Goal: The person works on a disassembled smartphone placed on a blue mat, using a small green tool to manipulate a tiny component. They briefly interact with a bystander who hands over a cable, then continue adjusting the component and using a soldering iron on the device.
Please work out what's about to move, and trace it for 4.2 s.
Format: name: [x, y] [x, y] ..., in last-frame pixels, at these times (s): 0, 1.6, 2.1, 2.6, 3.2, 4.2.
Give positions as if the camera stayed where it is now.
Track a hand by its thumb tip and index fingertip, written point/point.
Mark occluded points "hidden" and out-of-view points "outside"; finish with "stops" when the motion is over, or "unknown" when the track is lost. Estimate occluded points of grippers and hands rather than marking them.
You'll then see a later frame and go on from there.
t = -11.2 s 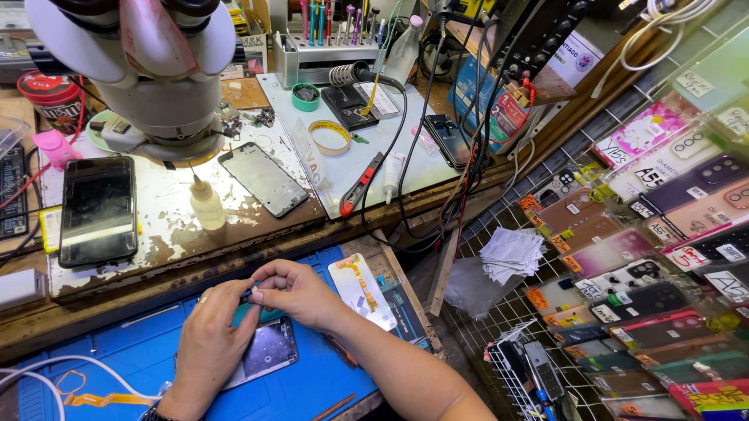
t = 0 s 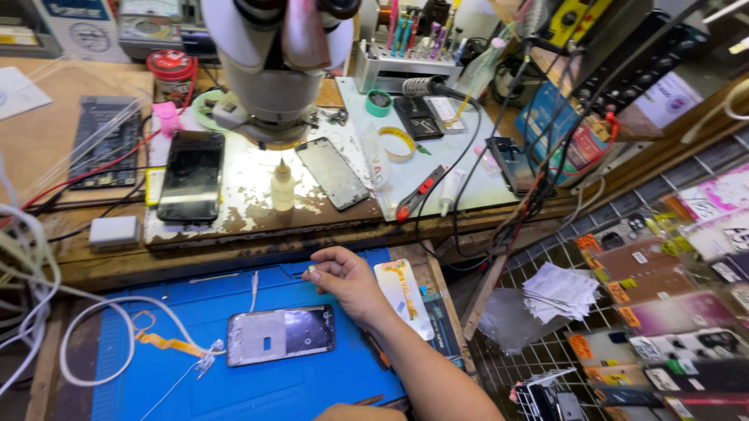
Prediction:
right hand: [313, 273]/[312, 258] [313, 274]/[312, 260] [312, 275]/[311, 260] [312, 275]/[311, 260] [312, 274]/[307, 264] [308, 281]/[302, 275]

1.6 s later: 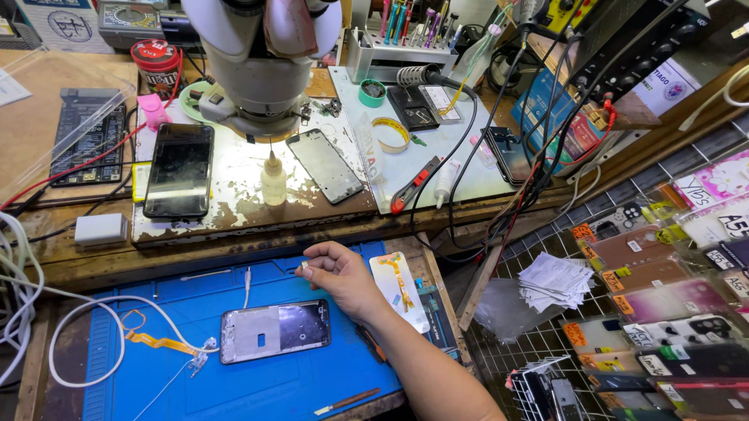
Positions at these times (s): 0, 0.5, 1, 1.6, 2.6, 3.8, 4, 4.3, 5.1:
right hand: [306, 270]/[305, 255] [306, 270]/[305, 255] [306, 270]/[305, 255] [306, 270]/[301, 259] [302, 276]/[296, 270] stops

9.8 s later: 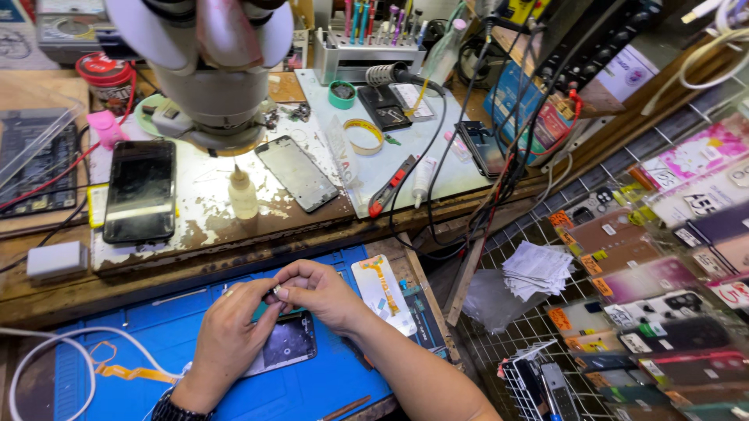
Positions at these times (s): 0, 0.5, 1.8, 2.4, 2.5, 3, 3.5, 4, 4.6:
right hand: [280, 291]/[275, 283] [282, 291]/[276, 282] [281, 291]/[275, 282] [282, 289]/[276, 280] [282, 288]/[276, 279] [284, 284]/[276, 278] [282, 291]/[276, 282] [282, 294]/[275, 283] [296, 289]/[295, 267]

